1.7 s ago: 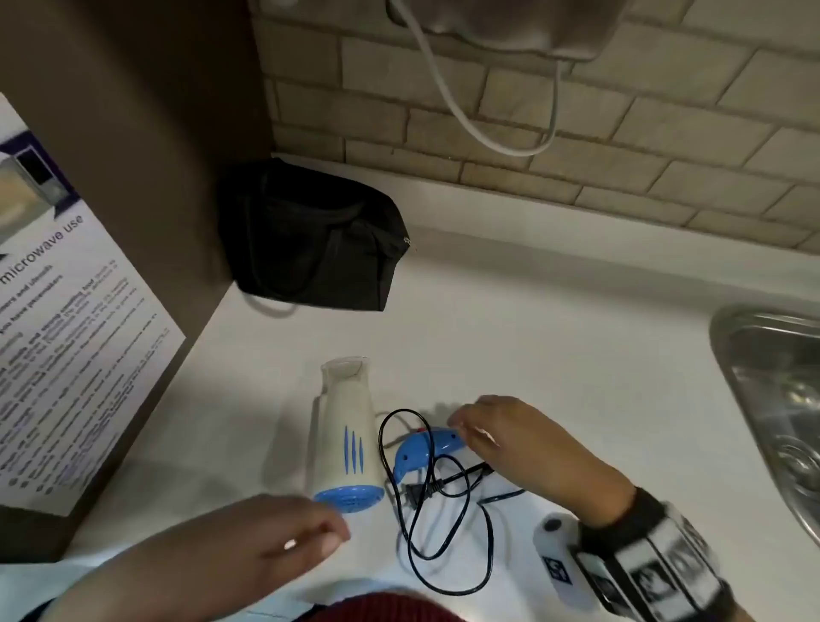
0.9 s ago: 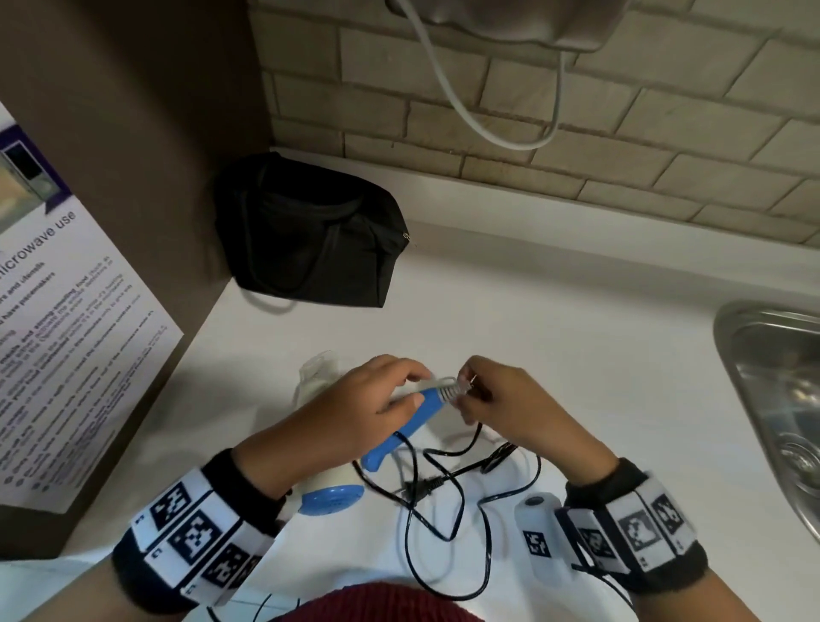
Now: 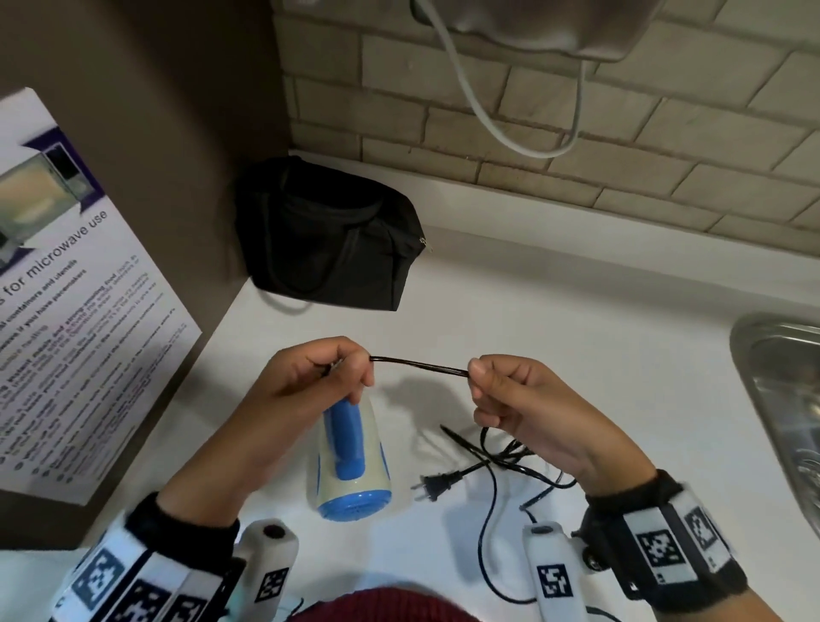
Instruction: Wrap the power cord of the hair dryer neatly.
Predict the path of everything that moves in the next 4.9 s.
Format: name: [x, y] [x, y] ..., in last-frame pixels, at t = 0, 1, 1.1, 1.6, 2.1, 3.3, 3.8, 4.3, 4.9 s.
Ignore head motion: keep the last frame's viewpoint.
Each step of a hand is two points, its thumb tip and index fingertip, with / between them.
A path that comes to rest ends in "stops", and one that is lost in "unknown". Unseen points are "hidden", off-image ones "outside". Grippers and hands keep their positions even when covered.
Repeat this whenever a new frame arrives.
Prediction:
white and blue hair dryer: [354, 455] [331, 433] [339, 428] [360, 412] [373, 420] stops
black power cord: [464, 375] [429, 378] [428, 380] [410, 327] [397, 340] [329, 364] [380, 358] [408, 344] [451, 322]
left hand: [369, 369]/[362, 392] [231, 330]/[208, 382] [228, 335]/[206, 385] [221, 366]/[215, 391] [239, 391]/[261, 392] [127, 345]/[130, 348] [158, 402]/[148, 408] [207, 399]/[228, 404] [458, 349]/[446, 298]
right hand: [472, 363]/[476, 398] [551, 375]/[583, 404] [547, 376]/[581, 406] [504, 312]/[535, 351] [455, 318]/[449, 355] [478, 378]/[513, 400] [649, 302]/[658, 331] [625, 310]/[623, 332] [455, 301]/[452, 335]

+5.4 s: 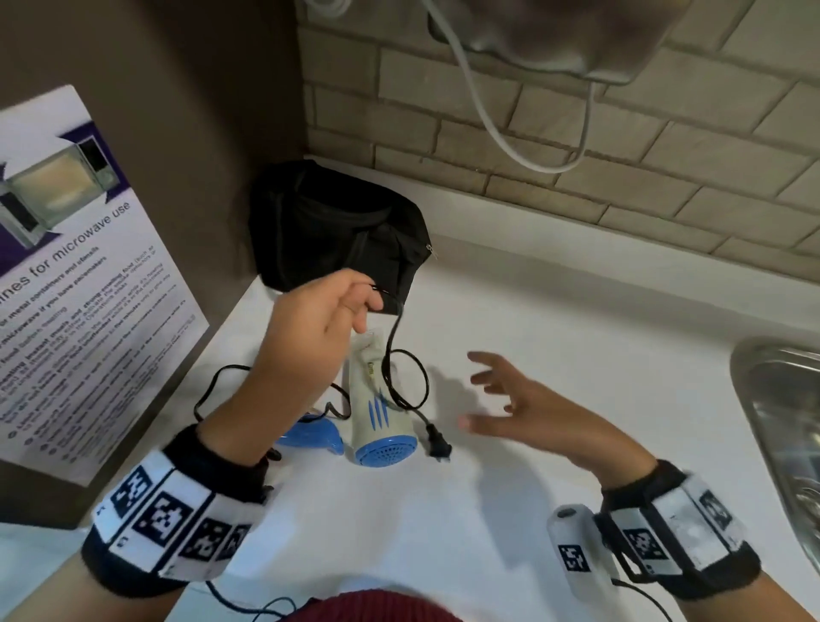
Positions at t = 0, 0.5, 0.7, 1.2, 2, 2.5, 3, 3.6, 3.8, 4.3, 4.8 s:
black power cord: [387, 359] [353, 288] [353, 306] [352, 318] [370, 347] [363, 348] [347, 328] [350, 366] [355, 367] [323, 362] [306, 408]
left hand: [359, 284]/[382, 303] [323, 297]/[336, 325] [383, 335]/[351, 348] [393, 358]/[365, 343] [418, 382]/[379, 371] [409, 382]/[375, 374] [283, 300]/[296, 335] [286, 346]/[307, 362] [293, 366]/[311, 372] [226, 357]/[255, 360] [203, 400]/[201, 426]
right hand: [456, 417]/[460, 355] [445, 403]/[438, 411] [445, 396]/[434, 400] [444, 402]/[430, 408] [433, 354]/[430, 346] [415, 375]/[407, 358] [555, 421]/[550, 420] [586, 435]/[578, 444] [592, 443]/[583, 444] [501, 410]/[514, 369] [289, 404]/[274, 360]

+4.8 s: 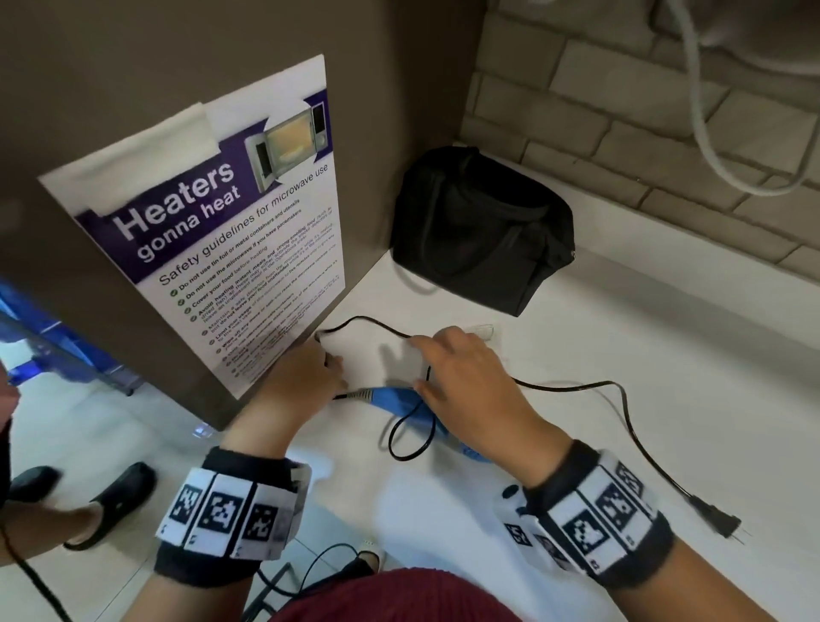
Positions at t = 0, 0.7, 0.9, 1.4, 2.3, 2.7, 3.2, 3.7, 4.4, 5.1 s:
white and blue hair dryer: [429, 417] [513, 395] [525, 400] [463, 383] [430, 382] [431, 384] [442, 393] [437, 409] [444, 408] [438, 402]
black power cord: [427, 385] [495, 225] [557, 225] [559, 283] [559, 311] [477, 392] [519, 280] [498, 300] [484, 306] [507, 297]
left hand: [339, 352]/[331, 375] [470, 248]/[469, 292] [510, 302]/[505, 341] [445, 260]/[420, 299] [432, 241]/[469, 239] [455, 243]/[486, 235] [486, 299]/[521, 268] [519, 305]/[549, 297] [514, 272]/[552, 271] [525, 269]/[560, 271]
right hand: [416, 377]/[409, 332] [524, 202]/[522, 223] [643, 153]/[639, 180] [657, 307]/[648, 318] [629, 394]/[622, 392] [510, 467]/[499, 486] [568, 279]/[536, 269] [535, 263]/[524, 284] [497, 332]/[473, 338] [549, 281]/[537, 293]

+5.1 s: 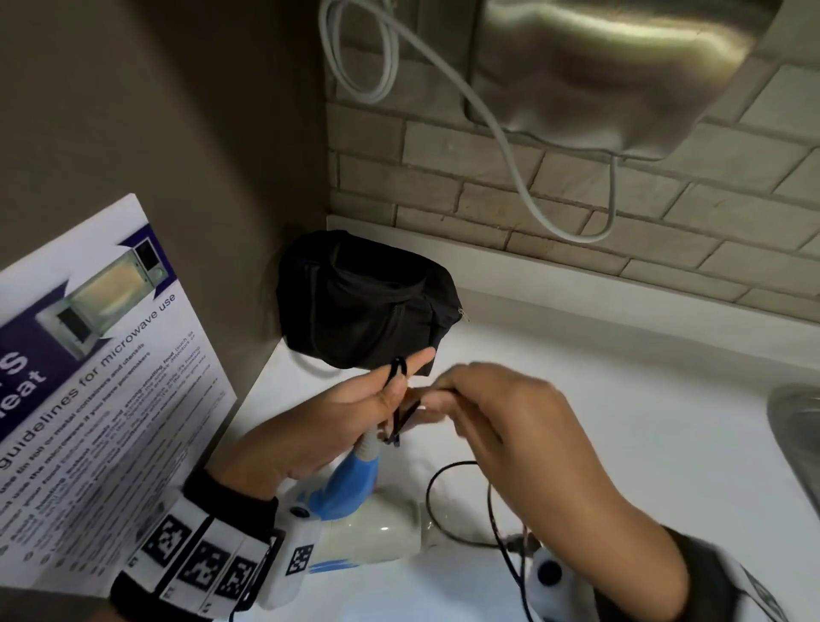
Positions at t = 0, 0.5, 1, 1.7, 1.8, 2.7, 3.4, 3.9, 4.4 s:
white and blue hair dryer: [359, 527] [361, 525] [365, 515] [354, 519] [343, 518] [359, 528] [351, 514] [346, 506] [345, 507]
black power cord: [398, 408] [392, 417] [399, 410] [393, 398] [385, 389] [399, 422] [377, 407] [359, 389] [346, 385]
left hand: [410, 370]/[445, 359] [403, 373]/[445, 412] [401, 374]/[424, 409] [394, 370]/[426, 380] [389, 375]/[417, 352] [398, 377]/[446, 399] [362, 368]/[364, 398] [336, 349]/[354, 365] [356, 355]/[377, 336]
right hand: [431, 393]/[425, 403] [414, 360]/[402, 386] [421, 350]/[411, 392] [395, 448]/[382, 452] [394, 497]/[370, 489] [408, 358]/[406, 383] [489, 425]/[507, 455] [556, 493]/[539, 515] [504, 560]/[446, 526]

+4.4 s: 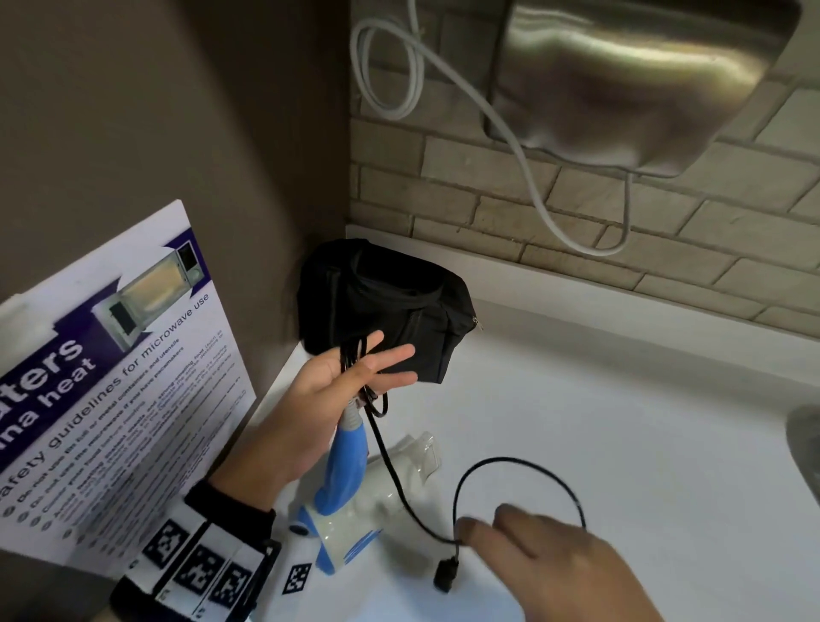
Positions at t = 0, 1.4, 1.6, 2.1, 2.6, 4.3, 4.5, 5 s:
white and blue hair dryer: [361, 504] [372, 528] [370, 529] [367, 526] [352, 520] hidden hidden [369, 528]
black power cord: [366, 385] [408, 433] [410, 428] [402, 427] [350, 402] hidden hidden [401, 420]
left hand: [376, 357]/[396, 340] [415, 414]/[418, 437] [408, 418]/[422, 431] [404, 379]/[392, 405] [336, 319]/[347, 378] unknown
right hand: [518, 560]/[460, 524] [419, 431]/[398, 396] [430, 409]/[418, 411] [437, 423]/[416, 443] [646, 356]/[635, 383] unknown

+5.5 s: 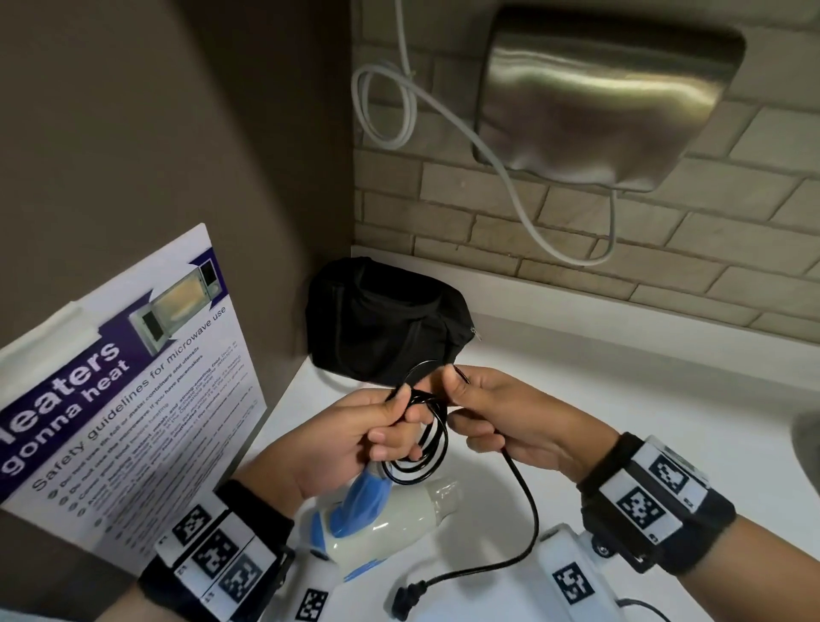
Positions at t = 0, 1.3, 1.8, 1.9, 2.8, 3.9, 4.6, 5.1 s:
white and blue hair dryer: [378, 523] [375, 527] [389, 530] [388, 529] [394, 530] [387, 525] [382, 531] [393, 527]
black power cord: [416, 433] [408, 419] [427, 439] [430, 438] [433, 418] [405, 400] [416, 406] [431, 415]
left hand: [411, 383]/[418, 419] [426, 398]/[443, 400] [445, 432]/[438, 449] [440, 430]/[454, 435] [424, 384]/[430, 415] [392, 364]/[399, 399] [405, 369]/[415, 393] [394, 351]/[431, 412]
right hand: [441, 369]/[413, 393] [435, 467]/[423, 474] [431, 390]/[415, 393] [432, 380]/[431, 397] [443, 363]/[425, 395] [554, 462]/[536, 479] [503, 524]/[440, 498] [434, 356]/[429, 359]

